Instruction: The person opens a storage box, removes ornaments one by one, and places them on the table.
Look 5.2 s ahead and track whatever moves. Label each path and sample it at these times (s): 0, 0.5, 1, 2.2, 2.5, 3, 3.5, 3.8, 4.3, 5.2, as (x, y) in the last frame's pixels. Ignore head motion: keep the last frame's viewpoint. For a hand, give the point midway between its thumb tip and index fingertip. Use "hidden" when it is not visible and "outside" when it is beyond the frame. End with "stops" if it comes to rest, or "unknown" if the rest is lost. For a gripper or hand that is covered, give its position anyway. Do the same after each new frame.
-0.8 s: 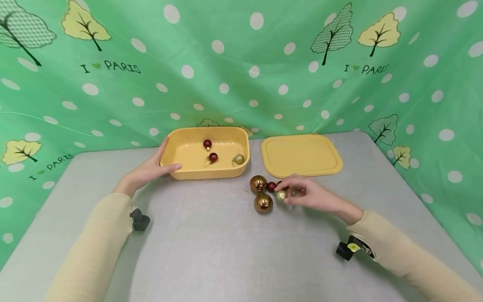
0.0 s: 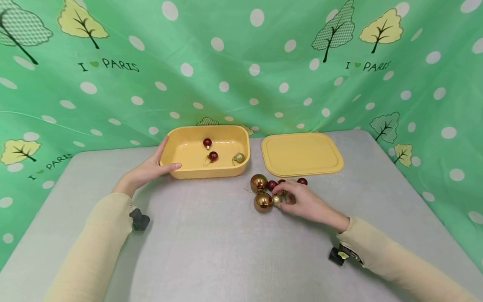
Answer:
small gold glitter ornament: (239, 157) (239, 157) (239, 157) (239, 157) (239, 157) (239, 157) (227, 161) (220, 163) (214, 163) (208, 162)
right hand: (273, 202) (276, 193) (274, 175) (246, 152) (236, 150) (223, 148) (213, 158) (213, 161) (209, 164) (202, 163)

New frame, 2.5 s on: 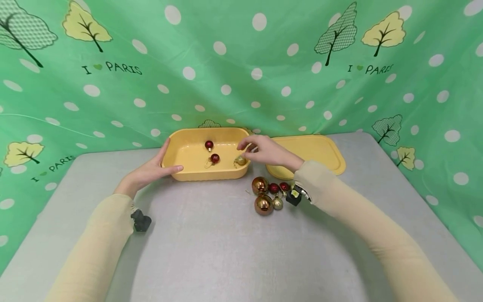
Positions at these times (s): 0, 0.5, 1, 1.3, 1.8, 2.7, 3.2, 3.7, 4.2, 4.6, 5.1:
small gold glitter ornament: (241, 160) (241, 160) (228, 164) (221, 166) (216, 166) (210, 165) (214, 157) (231, 161) (247, 164) (262, 172) (277, 183)
right hand: (238, 153) (224, 151) (215, 160) (214, 163) (211, 167) (204, 165) (209, 158) (226, 161) (244, 165) (259, 173) (275, 183)

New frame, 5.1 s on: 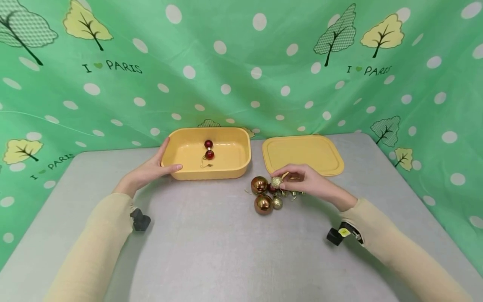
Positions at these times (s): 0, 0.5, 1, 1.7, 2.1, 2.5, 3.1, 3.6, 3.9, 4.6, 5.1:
small gold glitter ornament: (276, 182) (282, 194) (286, 198) (287, 201) stops
right hand: (274, 182) (280, 194) (284, 199) (286, 202) (286, 205) (285, 205) (283, 187) (268, 173) (260, 164) (239, 154) (221, 155)

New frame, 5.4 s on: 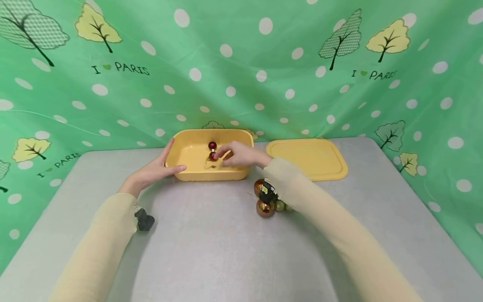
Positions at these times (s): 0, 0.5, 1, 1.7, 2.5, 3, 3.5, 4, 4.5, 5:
small red ornament: (214, 156) (214, 156) (213, 156) (211, 160) (207, 165) (204, 168) (212, 163) (230, 163) (255, 166) (271, 177)
right hand: (216, 162) (209, 170) (206, 172) (207, 160) (202, 173) (201, 169) (209, 163) (228, 162) (250, 166) (268, 177)

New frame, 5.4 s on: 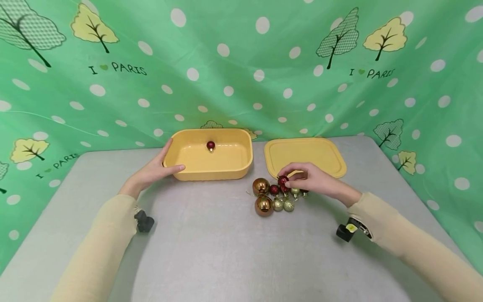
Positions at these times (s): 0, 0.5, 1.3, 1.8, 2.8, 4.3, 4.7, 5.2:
small red ornament: (283, 181) (299, 193) (300, 204) stops
right hand: (281, 181) (298, 194) (299, 207) (298, 208) (298, 174) (239, 155) (221, 152) (210, 145)

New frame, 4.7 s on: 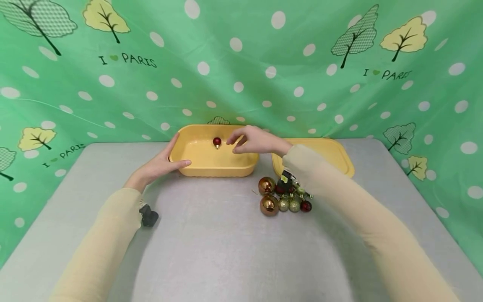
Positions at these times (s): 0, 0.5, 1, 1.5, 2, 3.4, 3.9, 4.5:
small red ornament: (217, 141) (217, 141) (217, 141) (214, 145) (211, 157) (224, 151) (238, 151) (253, 155)
right hand: (228, 149) (217, 142) (212, 141) (209, 144) (204, 152) (219, 153) (233, 152) (249, 157)

